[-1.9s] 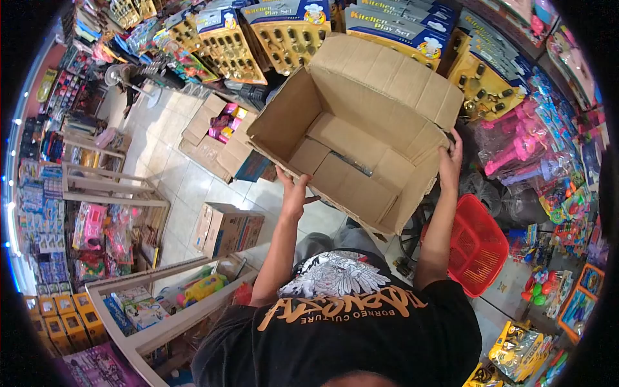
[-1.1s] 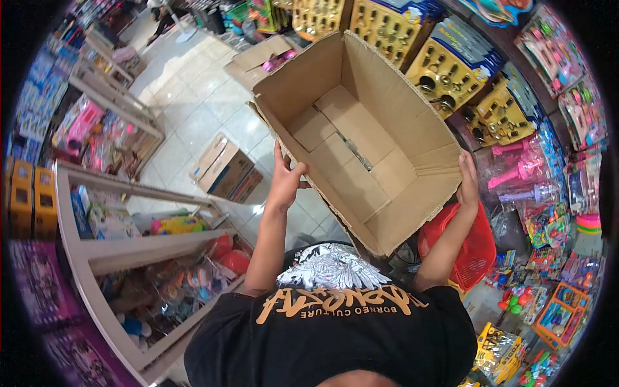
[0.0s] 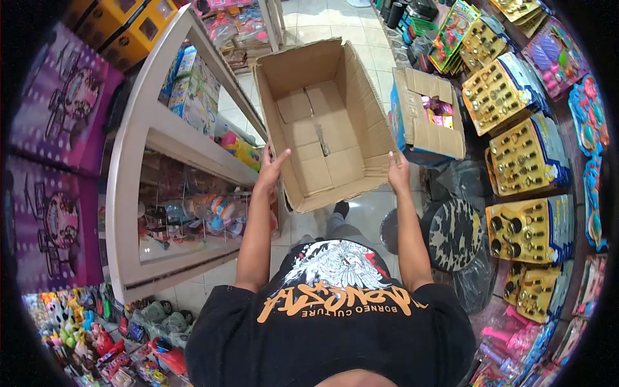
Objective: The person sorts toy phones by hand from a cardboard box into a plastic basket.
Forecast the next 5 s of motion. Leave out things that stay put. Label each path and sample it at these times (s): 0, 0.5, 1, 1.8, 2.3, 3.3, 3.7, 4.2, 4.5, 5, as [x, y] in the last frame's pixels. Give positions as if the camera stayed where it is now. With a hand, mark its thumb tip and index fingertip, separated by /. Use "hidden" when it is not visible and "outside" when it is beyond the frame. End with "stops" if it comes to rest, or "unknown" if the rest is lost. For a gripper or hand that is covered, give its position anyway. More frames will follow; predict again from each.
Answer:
empty brown cardboard box: [322, 126] [315, 105] stops
left hand: [288, 151]/[273, 139] [279, 117]/[274, 112] [278, 115]/[275, 111] [266, 180]/[272, 182] [330, 207]/[327, 213] [395, 99]/[386, 99] [398, 101]/[392, 102] [399, 104]/[394, 105] [402, 105]/[395, 104] [416, 110]/[407, 101]
right hand: [391, 151]/[393, 146] [370, 126]/[371, 120] [362, 121]/[365, 116] [372, 163]/[374, 166] [379, 221]/[378, 223] [470, 144]/[464, 148] [452, 126]/[450, 127] [457, 120]/[451, 124] [451, 134]/[453, 129] [448, 136]/[450, 135]

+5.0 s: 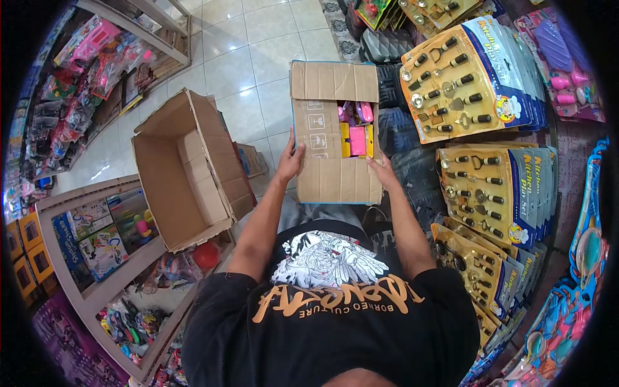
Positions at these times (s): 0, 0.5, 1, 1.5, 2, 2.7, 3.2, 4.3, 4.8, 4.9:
blue-sided cardboard box of toys: [336, 134] [331, 146] [378, 204] [403, 288] [404, 297] [402, 297] [404, 312] [407, 311] [404, 292] [403, 291]
left hand: [306, 147]/[294, 129] [286, 152]/[280, 130] [331, 209]/[332, 174] [372, 308]/[379, 282] [376, 321]/[379, 304] [366, 311]/[370, 292] [358, 316]/[385, 309] [376, 354]/[398, 351] [363, 334]/[379, 333] [366, 335]/[381, 334]
right hand: [367, 158]/[376, 147] [371, 172]/[378, 167] [418, 244]/[422, 234] [423, 324]/[424, 314] [422, 321]/[425, 311] [417, 326]/[436, 322] [368, 341]/[387, 346] [366, 338]/[379, 349] [353, 350]/[354, 342] [348, 346]/[347, 335]

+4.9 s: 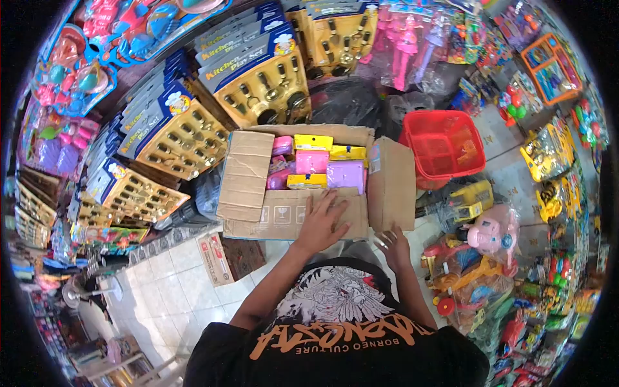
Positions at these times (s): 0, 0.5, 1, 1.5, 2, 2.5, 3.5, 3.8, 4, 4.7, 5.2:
purple toy phone pack: [345, 176] [345, 176] [345, 176] [345, 176] [345, 176] [345, 176] [345, 176] [344, 189] [346, 186] [296, 183] [262, 199]
pink toy phone pack with yellow header: [307, 182] [307, 182] [307, 182] [307, 182] [307, 182] [307, 182] [307, 182] [307, 182] [307, 182] [310, 197] [312, 207]
left hand: [348, 225]/[346, 203] [263, 216]/[237, 194] [251, 221]/[224, 196] [199, 202]/[208, 201] [216, 210]/[222, 206] [217, 244]/[218, 234] [257, 263]/[242, 258] [331, 214]/[326, 199] [338, 205]/[330, 188] [299, 201]/[294, 189] [245, 205]/[250, 198]
right hand: [400, 225]/[388, 227] [325, 196]/[325, 194] [251, 200]/[261, 176] [249, 219]/[248, 202] [288, 227]/[299, 188] [302, 239]/[305, 226] [354, 232]/[361, 214] [356, 202]/[363, 180] [356, 204]/[367, 185] [307, 231]/[308, 210] [324, 221]/[334, 206]

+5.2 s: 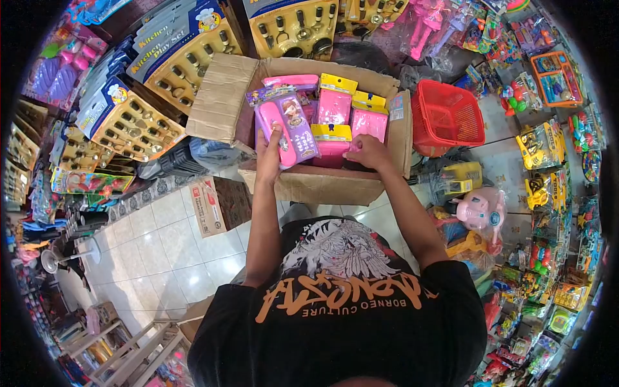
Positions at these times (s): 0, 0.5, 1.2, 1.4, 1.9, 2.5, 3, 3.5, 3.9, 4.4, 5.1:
purple toy phone pack: [287, 127] [285, 122] [270, 114] [304, 108] [389, 120] [456, 173] [463, 158] [467, 134] [455, 119] hidden hidden
pink toy phone pack with yellow header: [331, 146] [329, 147] [345, 120] [370, 117] [422, 137] [465, 195] [470, 177] [477, 147] [467, 126] [449, 125] [444, 125]
left hand: [276, 126]/[278, 122] [268, 121]/[272, 114] [254, 120]/[252, 110] [311, 122]/[296, 110] [419, 166]/[403, 132] [465, 194]/[460, 172] [478, 176]/[469, 154] [477, 139]/[466, 128] [469, 120]/[463, 119] [460, 123]/[450, 121] [446, 131]/[439, 124]
right hand: [347, 157]/[355, 145] [339, 154]/[347, 143] [366, 117]/[367, 106] [388, 108]/[394, 101] [431, 142]/[452, 129] [485, 206]/[487, 191] [486, 184]/[479, 180] [492, 151]/[485, 149] [480, 126]/[475, 127] [456, 116]/[456, 122] [452, 122]/[457, 122]

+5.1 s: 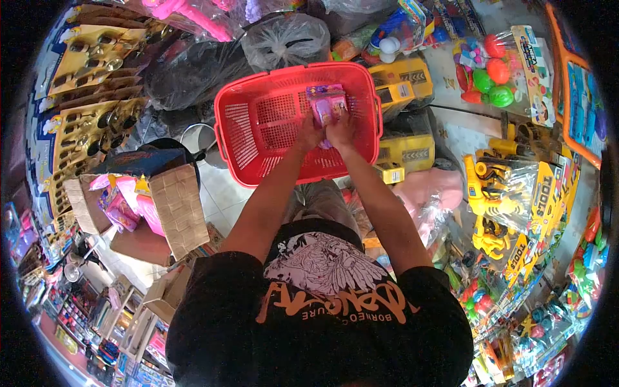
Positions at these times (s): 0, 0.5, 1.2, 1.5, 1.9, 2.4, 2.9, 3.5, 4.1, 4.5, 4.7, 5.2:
pink and purple toy phone pack: [119, 211] [119, 211] [119, 211] [119, 211] [119, 211] [119, 211] [123, 213] [124, 202] [108, 220] [114, 218] [111, 221] [107, 220]
pink toy phone pack with yellow header: [131, 191] [131, 191] [131, 191] [131, 191] [131, 191] [131, 191] [131, 191] [131, 191] [130, 187] [129, 186] [129, 184] [124, 219]
left hand: [327, 123]/[319, 109] [326, 123]/[320, 113] [269, 214]/[267, 209] [265, 248]/[263, 243] [258, 264]/[259, 260] [169, 277]/[170, 268] [115, 237]/[109, 231] [121, 226]/[109, 220] [100, 234]/[95, 225] [102, 231]/[99, 221] [99, 234]/[97, 222] [91, 237]/[94, 221]
right hand: [327, 116]/[348, 108] [326, 117]/[340, 106] [289, 212]/[292, 201] [292, 219]/[298, 210] [258, 232]/[260, 225] [165, 281]/[167, 274] [122, 212]/[124, 205] [123, 211]/[124, 201] [130, 204]/[133, 186] [132, 202]/[133, 193] [134, 199]/[133, 191] [129, 233]/[124, 224]

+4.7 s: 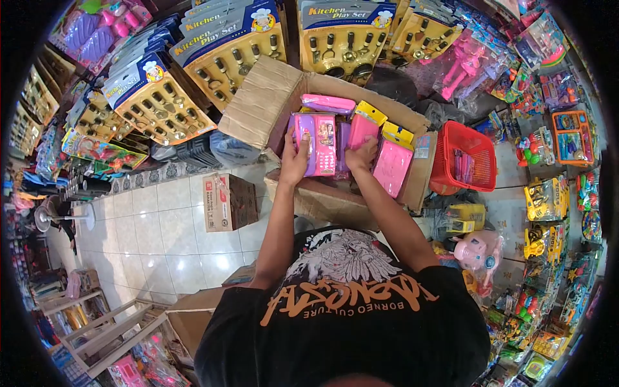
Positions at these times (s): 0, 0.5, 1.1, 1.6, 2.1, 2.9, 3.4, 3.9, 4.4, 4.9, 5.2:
pink and purple toy phone pack: [314, 144] [311, 139] [356, 155] [405, 173] [452, 205] [472, 181] [480, 174] hidden hidden hidden hidden
pink toy phone pack with yellow header: [364, 129] [380, 144] [400, 160] [433, 187] [473, 223] [488, 193] [495, 184] [486, 167] [468, 159] [450, 164] [451, 164]
left hand: [306, 137]/[300, 127] [279, 131]/[295, 123] [324, 140]/[341, 132] [431, 203]/[410, 162] [473, 234]/[467, 199] [488, 200]/[482, 173] [499, 191]/[493, 170] [490, 174]/[483, 158] [471, 163]/[460, 153] [450, 172]/[439, 163] [455, 170]/[442, 159]
right hand: [348, 147]/[368, 137] [401, 155]/[400, 144] [422, 174]/[416, 162] [448, 205]/[441, 189] [480, 235]/[480, 223] [498, 204]/[496, 197] [502, 189]/[499, 184] [492, 172]/[488, 166] [477, 157]/[469, 157] [461, 161]/[456, 162] [456, 165]/[455, 163]

